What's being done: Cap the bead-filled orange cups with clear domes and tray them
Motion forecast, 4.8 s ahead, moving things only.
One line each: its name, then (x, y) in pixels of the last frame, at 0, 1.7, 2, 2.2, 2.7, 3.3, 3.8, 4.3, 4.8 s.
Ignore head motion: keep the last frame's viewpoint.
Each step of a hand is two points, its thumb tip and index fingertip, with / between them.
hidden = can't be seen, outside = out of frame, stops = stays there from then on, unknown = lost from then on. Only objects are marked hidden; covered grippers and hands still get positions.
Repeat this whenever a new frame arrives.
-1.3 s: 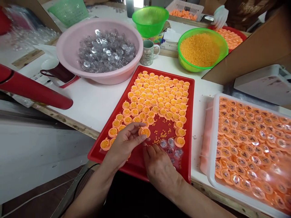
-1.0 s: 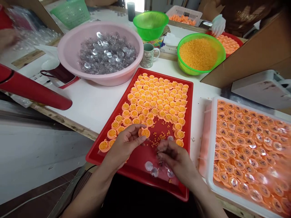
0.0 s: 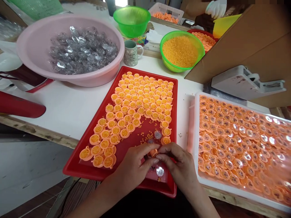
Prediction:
orange bead-filled cup: (153, 153) (241, 136) hidden hidden hidden hidden hidden hidden hidden
orange bead-filled cup: hidden hidden (137, 138) (140, 143) (132, 146) (141, 151) (142, 147) (147, 149) (147, 148)
clear plastic dome: (154, 151) (240, 135) hidden hidden hidden hidden hidden hidden hidden
right hand: (159, 153)/(159, 155) (243, 132)/(243, 138) unknown

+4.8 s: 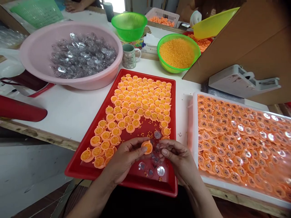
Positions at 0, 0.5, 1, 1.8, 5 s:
orange bead-filled cup: (147, 147) (151, 150) (153, 147) (153, 149) hidden
clear plastic dome: (160, 147) (156, 148) (157, 145) (154, 148) hidden
left hand: (150, 145)/(150, 139) (155, 148)/(156, 142) (154, 146)/(156, 140) (154, 143)/(157, 139) (109, 165)/(106, 164)
right hand: (162, 151)/(162, 143) (157, 152)/(157, 149) (159, 152)/(161, 149) (157, 151)/(158, 149) unknown

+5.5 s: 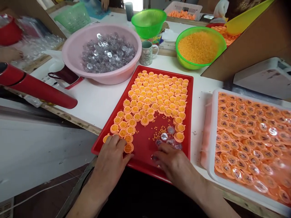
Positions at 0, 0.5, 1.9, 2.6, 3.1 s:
orange bead-filled cup: (129, 148) (151, 143) (165, 134) (169, 136) (168, 137)
clear plastic dome: hidden (165, 149) (166, 142) (168, 135) (168, 136)
left hand: (129, 152)/(127, 151) (148, 146)/(152, 141) (166, 135)/(166, 129) (169, 144)/(170, 140) (171, 142)/(171, 141)
right hand: (160, 156)/(157, 162) (167, 148)/(165, 149) (168, 143)/(168, 143) (170, 140)/(172, 144) (173, 142)/(171, 144)

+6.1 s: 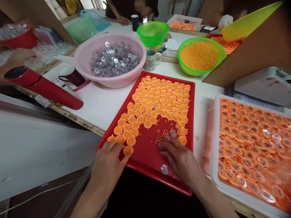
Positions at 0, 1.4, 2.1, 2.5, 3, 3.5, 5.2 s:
orange bead-filled cup: hidden (165, 141) (164, 142) (168, 143) (171, 148) (172, 143) hidden
clear plastic dome: hidden (177, 143) (174, 146) (176, 147) (171, 147) (171, 142) hidden
left hand: (129, 151)/(127, 150) (166, 146)/(168, 137) (168, 148)/(168, 137) (171, 149)/(172, 140) (175, 155)/(180, 147) (172, 148)/(175, 141) (134, 138)/(133, 132)
right hand: (166, 149)/(160, 148) (178, 145)/(179, 142) (175, 149)/(177, 140) (177, 151)/(178, 143) (177, 149)/(170, 146) (176, 150)/(176, 149) unknown

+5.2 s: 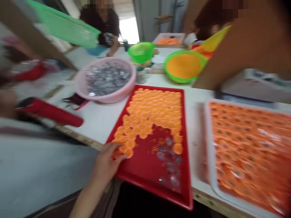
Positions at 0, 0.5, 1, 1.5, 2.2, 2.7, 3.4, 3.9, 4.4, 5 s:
orange bead-filled cup: (129, 153) (124, 157) (145, 159) (144, 151) (154, 156) (155, 156) (158, 160) (157, 161) (156, 161) (155, 157)
left hand: (126, 152)/(125, 146) (121, 158)/(126, 157) (146, 158)/(147, 152) (150, 152)/(147, 148) (158, 157)/(160, 153) (155, 150)/(160, 151) (157, 155)/(162, 153) (157, 157)/(164, 155) (160, 165)/(165, 159) (159, 162)/(161, 151)

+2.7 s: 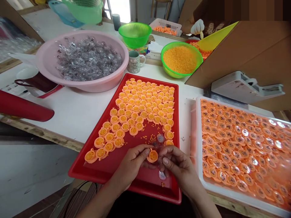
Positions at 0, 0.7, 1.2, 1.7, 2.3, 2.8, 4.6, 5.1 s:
orange bead-filled cup: (153, 156) (155, 159) (154, 160) (153, 160) (152, 156) (153, 156) outside (289, 152)
clear plastic dome: (161, 157) (156, 158) (155, 159) (153, 158) (152, 155) (153, 154) outside outside
left hand: (153, 149)/(158, 150) (155, 154)/(159, 151) (154, 156)/(162, 153) (157, 164)/(162, 157) (156, 161)/(158, 149) (150, 159)/(156, 149) unknown
right hand: (162, 158)/(160, 157) (157, 157)/(156, 156) (158, 158)/(157, 161) (157, 160)/(157, 164) (158, 157)/(156, 158) (158, 160)/(155, 154) outside outside

